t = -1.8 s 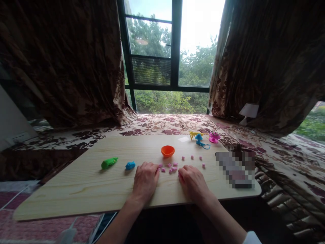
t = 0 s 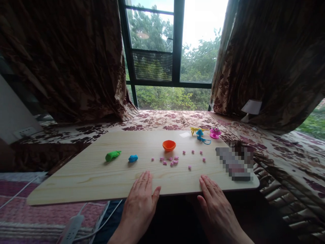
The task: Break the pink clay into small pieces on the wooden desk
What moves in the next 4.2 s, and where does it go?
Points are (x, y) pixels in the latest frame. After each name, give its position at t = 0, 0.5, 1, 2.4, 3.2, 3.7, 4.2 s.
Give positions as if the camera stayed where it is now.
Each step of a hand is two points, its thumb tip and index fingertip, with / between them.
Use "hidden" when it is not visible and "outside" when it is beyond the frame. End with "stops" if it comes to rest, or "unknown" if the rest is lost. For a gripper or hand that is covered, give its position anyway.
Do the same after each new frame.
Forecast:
left hand: (158, 189)/(152, 173) (154, 190)/(148, 174) (154, 189)/(149, 173) (151, 189)/(144, 173) (148, 185)/(141, 171) (147, 184)/(141, 170) (148, 185)/(144, 171)
right hand: (200, 197)/(199, 179) (198, 202)/(197, 183) (195, 200)/(197, 180) (194, 203)/(198, 181) (200, 195)/(203, 176) stops

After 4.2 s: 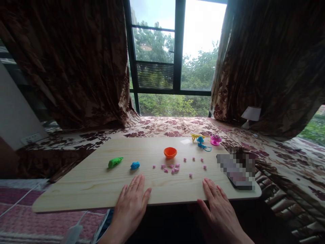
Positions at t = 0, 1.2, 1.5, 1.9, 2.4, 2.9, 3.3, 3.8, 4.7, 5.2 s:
left hand: (150, 192)/(146, 177) (155, 197)/(150, 180) (151, 190)/(145, 176) (162, 192)/(155, 176) (161, 192)/(154, 177) (162, 192)/(155, 176) (160, 199)/(152, 181) (157, 199)/(148, 180) (150, 191)/(142, 177) (153, 190)/(145, 176)
right hand: (199, 202)/(202, 182) (196, 210)/(200, 188) (201, 198)/(204, 180) (193, 200)/(197, 182) (193, 200)/(197, 182) (194, 204)/(199, 185) (194, 213)/(199, 189) (196, 212)/(200, 188) (202, 202)/(205, 182) (200, 198)/(202, 180)

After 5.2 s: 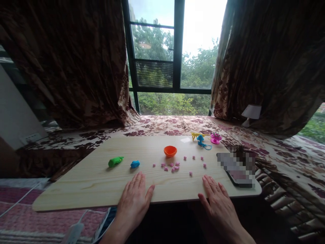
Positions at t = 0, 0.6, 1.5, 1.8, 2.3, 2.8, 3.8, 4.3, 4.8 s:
left hand: (153, 189)/(145, 175) (148, 191)/(141, 177) (156, 187)/(149, 174) (153, 195)/(146, 179) (153, 193)/(146, 177) (150, 193)/(143, 177) (153, 193)/(144, 178) (151, 195)/(144, 179) (150, 194)/(143, 178)
right hand: (200, 196)/(202, 178) (203, 199)/(204, 181) (196, 192)/(197, 178) (199, 204)/(199, 185) (201, 201)/(203, 182) (199, 206)/(201, 185) (197, 203)/(202, 184) (199, 204)/(204, 185) (201, 205)/(206, 186)

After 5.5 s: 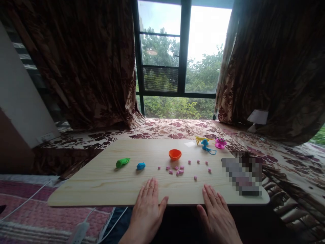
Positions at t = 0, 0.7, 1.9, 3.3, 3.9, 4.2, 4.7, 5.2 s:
small pink clay piece: (178, 174) (178, 174) (178, 174) (179, 169) (163, 175) stops
small pink clay piece: (181, 172) (181, 172) (181, 172) (181, 169) (192, 180) (179, 185) (176, 187) hidden
left hand: (165, 197)/(157, 180) (164, 188)/(157, 175) (147, 183)/(147, 180) (180, 169)/(181, 170) (163, 175)/(165, 171) (173, 183)/(175, 178) (177, 186)/(177, 186) (185, 181)/(187, 181)
right hand: (200, 207)/(203, 188) (205, 196)/(206, 182) (218, 191)/(215, 185) (183, 169)/(183, 172) (196, 182)/(192, 181) (183, 187)/(179, 185) (180, 189)/(177, 191) (186, 167)/(181, 162)

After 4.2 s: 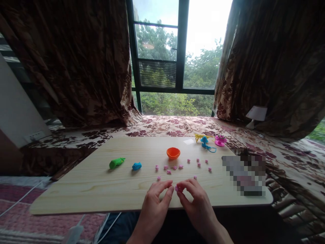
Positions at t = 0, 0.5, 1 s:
left hand: (171, 188)/(173, 181) (175, 191)/(175, 191) (185, 185)/(186, 184)
right hand: (182, 192)/(178, 189) (179, 195)/(176, 197) (186, 170)/(180, 164)

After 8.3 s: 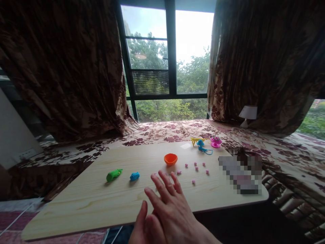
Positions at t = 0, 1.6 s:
right hand: (150, 220)/(147, 192) (156, 204)/(154, 180)

